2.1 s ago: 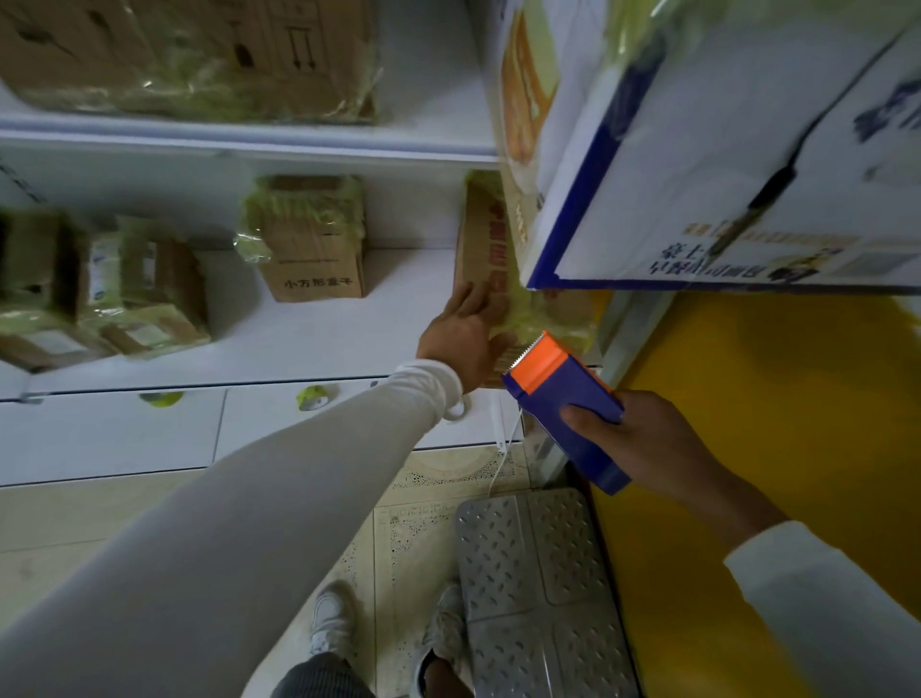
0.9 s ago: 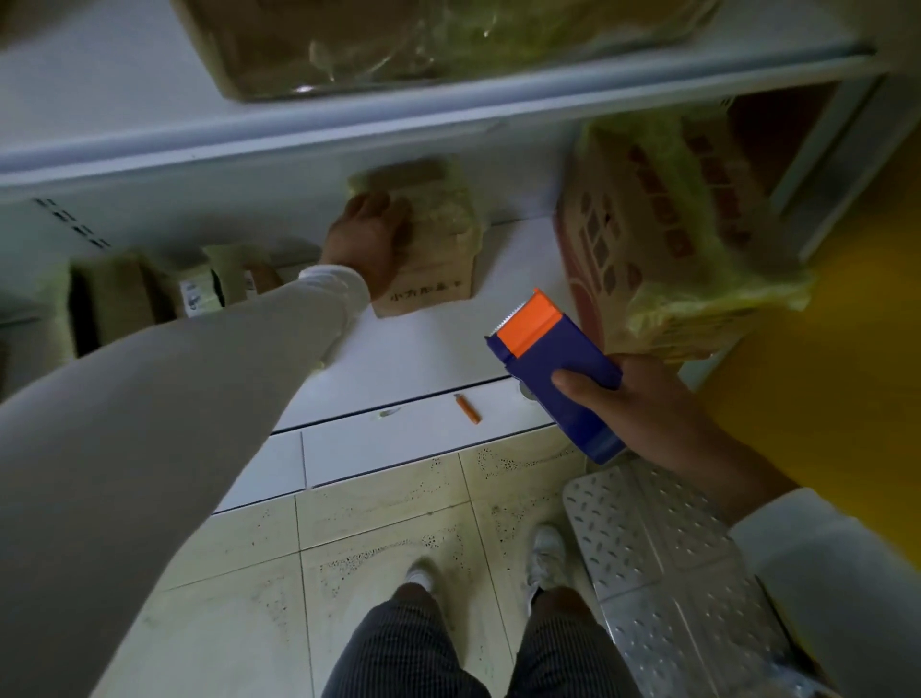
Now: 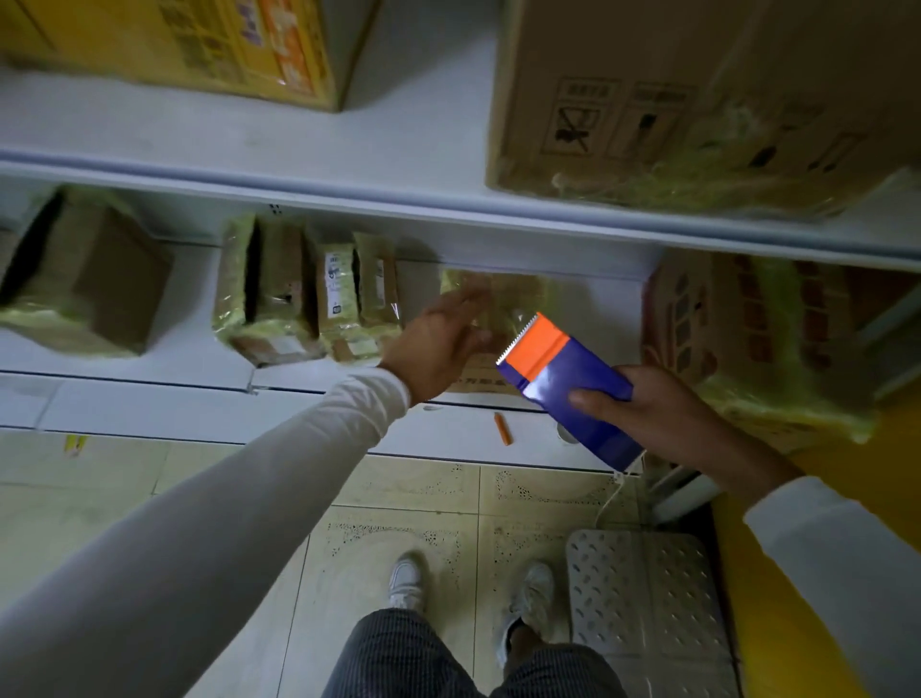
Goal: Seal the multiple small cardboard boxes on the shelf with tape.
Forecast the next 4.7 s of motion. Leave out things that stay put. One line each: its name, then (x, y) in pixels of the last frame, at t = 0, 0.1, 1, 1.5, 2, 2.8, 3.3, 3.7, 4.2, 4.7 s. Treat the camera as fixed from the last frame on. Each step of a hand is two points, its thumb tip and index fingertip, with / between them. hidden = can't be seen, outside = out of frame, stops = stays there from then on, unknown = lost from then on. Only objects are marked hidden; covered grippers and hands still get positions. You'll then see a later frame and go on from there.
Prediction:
blue and orange tape dispenser: (570, 389) (551, 393) (618, 318) (608, 336) (558, 369) (579, 434) (582, 449) (587, 438) (532, 413) (613, 396)
small cardboard box with printed characters: (489, 325) (483, 320) (483, 320) (483, 320) (477, 318) (480, 323) (485, 313) (512, 321) stops
left hand: (485, 333)/(489, 295) (476, 337)/(485, 309) (412, 290)/(417, 298) (435, 304)/(425, 295) (474, 305)/(478, 277) (495, 323)/(504, 288) (529, 364)/(533, 317) (510, 370)/(548, 318) (471, 356)/(486, 347) (435, 348)/(443, 356)
right hand: (565, 394)/(578, 409) (549, 402)/(557, 409) (621, 324)/(643, 341) (598, 342)/(617, 357) (553, 369)/(557, 391) (561, 422)/(592, 444) (571, 442)/(607, 472) (579, 438)/(603, 465) (532, 424)/(542, 429) (608, 404)/(618, 410)

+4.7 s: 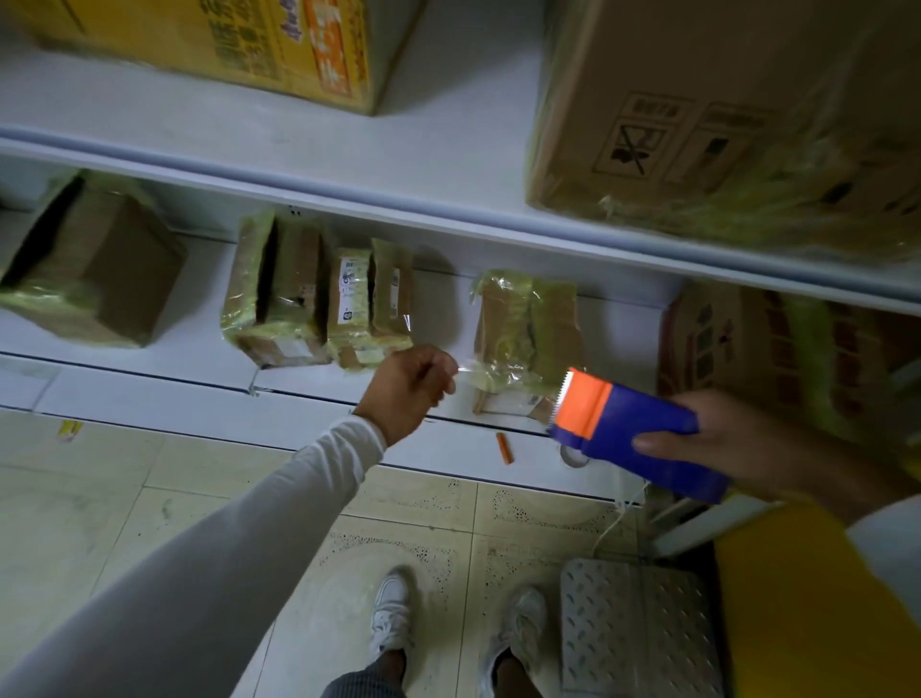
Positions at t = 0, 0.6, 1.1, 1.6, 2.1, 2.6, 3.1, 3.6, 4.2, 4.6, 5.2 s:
blue and orange tape dispenser: (636, 432) (649, 402) (636, 409) (605, 408) (572, 407) (581, 430) (610, 429) (646, 440) (625, 447) (572, 426) (645, 422)
small cardboard box with printed characters: (525, 345) (525, 345) (531, 338) (522, 324) (488, 316) (490, 325) (505, 327) (513, 338) (530, 351) (523, 343) (523, 343)
left hand: (448, 365)/(456, 374) (486, 360)/(465, 320) (509, 388)/(493, 330) (511, 366)/(523, 333) (493, 369)/(513, 324) (492, 374)/(511, 336) (506, 385)/(522, 333) (558, 368)/(529, 315) (495, 384)/(534, 338) (499, 364)/(514, 343) (429, 354)/(438, 363)
right hand: (632, 441)/(640, 446) (643, 403)/(670, 418) (630, 413)/(662, 426) (596, 411)/(625, 425) (565, 411)/(585, 427) (560, 408)/(588, 426) (599, 421)/(631, 451) (636, 435)/(674, 468) (619, 451)/(649, 477) (568, 436)/(584, 442) (642, 433)/(641, 434)

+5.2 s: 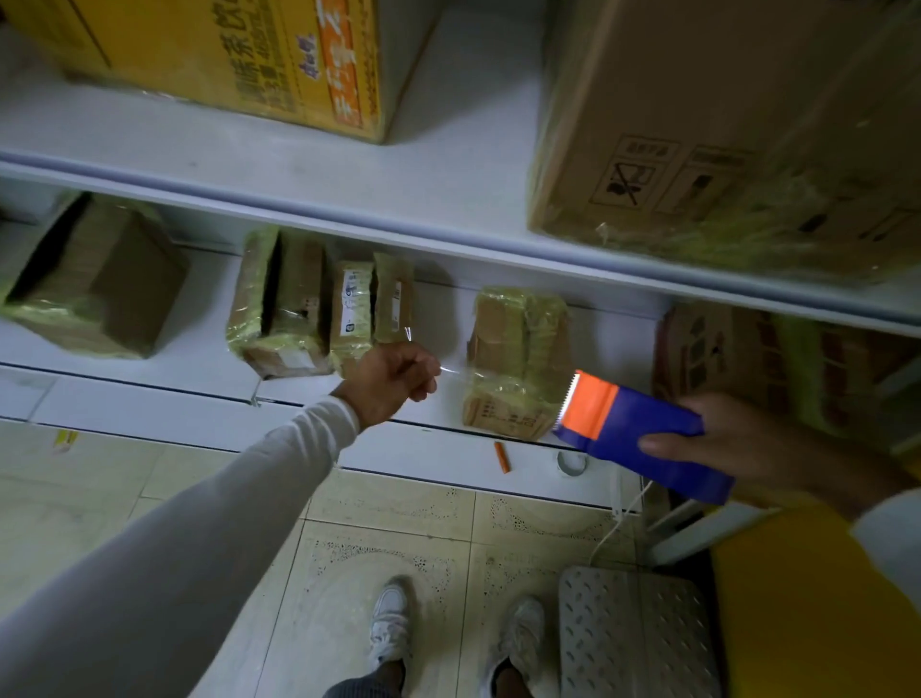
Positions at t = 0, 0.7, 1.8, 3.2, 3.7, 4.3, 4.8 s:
blue and orange tape dispenser: (640, 433) (632, 426) (609, 441) (609, 450) (632, 426) (587, 384) (425, 405)
small cardboard box with printed characters: (517, 363) (517, 363) (498, 346) (499, 333) (527, 350) stops
left hand: (431, 366)/(439, 376) (474, 382)/(464, 342) (497, 379)/(519, 346) (544, 389)/(522, 352) (536, 383)/(539, 338) (418, 345)/(392, 305) (357, 343)/(334, 287)
right hand: (638, 444)/(637, 444) (618, 428)/(663, 438) (595, 439)/(631, 460) (600, 440)/(627, 480) (626, 417)/(653, 460) (573, 378)/(592, 415) (421, 402)/(433, 430)

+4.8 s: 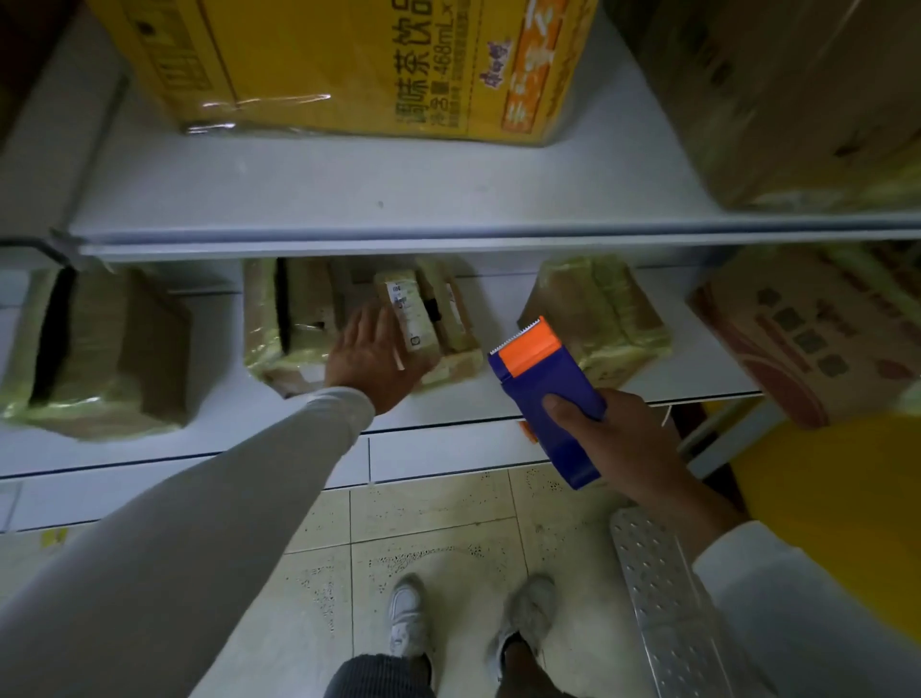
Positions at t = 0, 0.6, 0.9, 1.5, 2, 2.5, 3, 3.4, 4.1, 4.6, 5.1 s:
blue and orange tape dispenser: (550, 399) (559, 399) (561, 394) (481, 413) (444, 400) (447, 406) (438, 374) (501, 371) (507, 361) (486, 376) (507, 415)
small cardboard box with white labels: (426, 324) (435, 315) (453, 334) (396, 361) (358, 350) (358, 350) (358, 350) (358, 350) (358, 350) (385, 360) (381, 367)
left hand: (434, 354)/(384, 303) (486, 320)/(413, 284) (456, 366)/(429, 302) (409, 374)/(409, 316) (382, 362)/(402, 363) (381, 396)/(398, 395) (366, 362)/(382, 372) (312, 350)/(324, 364) (358, 363)/(340, 354) (366, 360)/(355, 331) (377, 366)/(382, 334)
right hand: (549, 397)/(561, 420) (557, 398)/(579, 425) (554, 391)/(576, 419) (475, 418)/(501, 442) (446, 411)/(470, 415) (446, 413)/(467, 415) (440, 383)/(457, 380) (505, 375)/(522, 378) (490, 363)/(511, 370) (469, 376)/(496, 386) (495, 414)/(535, 434)

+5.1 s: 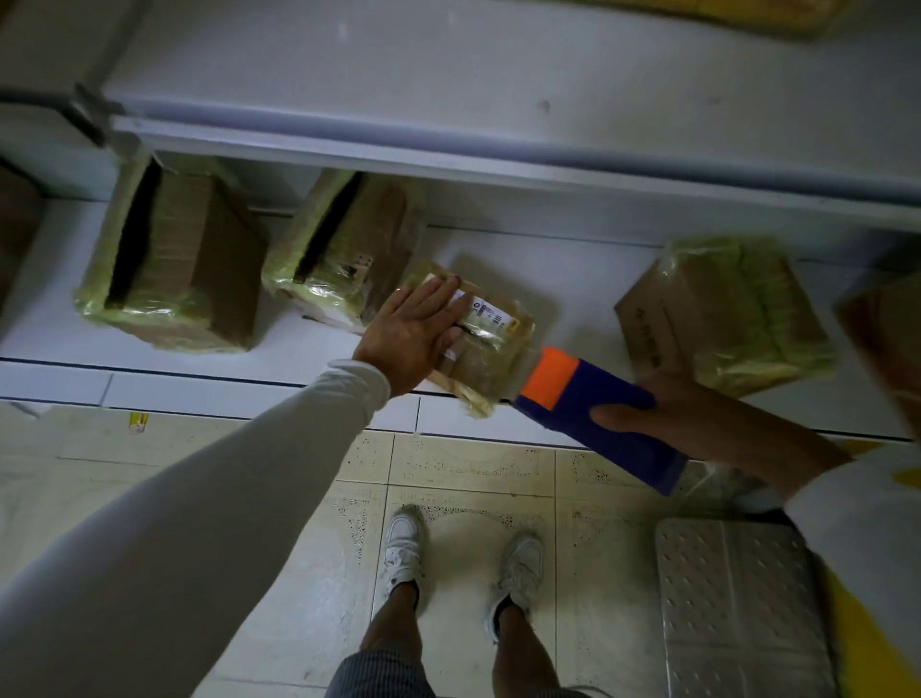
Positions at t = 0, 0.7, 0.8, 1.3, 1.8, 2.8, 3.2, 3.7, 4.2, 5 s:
blue and orange tape dispenser: (599, 416) (582, 441) (590, 443) (599, 444) (526, 422) (601, 392) (589, 375) (564, 382) (542, 390) (595, 409)
small cardboard box with white labels: (468, 337) (480, 322) (484, 316) (507, 312) (501, 308) (501, 308) (501, 308) (491, 306) (468, 302) (467, 311)
left hand: (453, 327)/(464, 292) (493, 330)/(500, 291) (523, 353)/(514, 298) (519, 377)/(536, 292) (463, 356)/(481, 353) (426, 355)/(439, 363) (447, 350)/(427, 313) (455, 358)/(463, 312) (450, 361)/(475, 297) (446, 358)/(479, 306)
right hand: (589, 416)/(625, 442) (570, 429)/(608, 454) (579, 433)/(619, 461) (589, 442)/(624, 466) (527, 436)/(549, 436) (589, 388)/(630, 399) (574, 377)/(612, 386) (547, 387)/(583, 391) (536, 397)/(557, 401) (581, 391)/(601, 405)

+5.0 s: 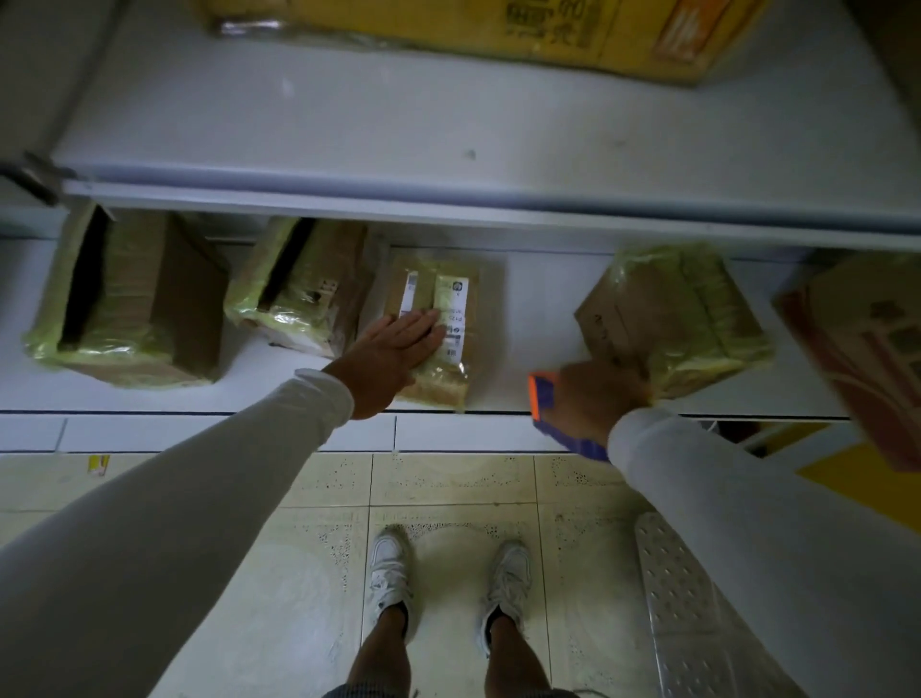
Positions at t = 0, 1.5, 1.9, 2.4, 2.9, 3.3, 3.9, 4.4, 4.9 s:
blue and orange tape dispenser: (561, 413) (594, 404) (559, 409) (492, 417) (530, 411) (556, 389) (542, 390) (493, 397) (508, 397)
small cardboard box with white labels: (432, 328) (459, 311) (468, 320) (457, 319) (457, 319) (457, 319) (463, 319) (432, 313) (431, 314)
left hand: (416, 374)/(443, 322) (491, 368)/(491, 308) (452, 376)/(474, 315) (421, 370)/(445, 362) (397, 374)/(414, 385) (383, 362)/(398, 374) (437, 374)/(431, 325) (396, 371)/(397, 312) (423, 370)/(451, 320)
right hand: (547, 396)/(566, 408) (588, 402)/(618, 425) (552, 413)/(583, 427) (487, 430)/(511, 420) (529, 422)/(541, 418) (546, 395)/(579, 392) (530, 395)/(576, 394) (480, 406)/(504, 402) (500, 406)/(526, 407)

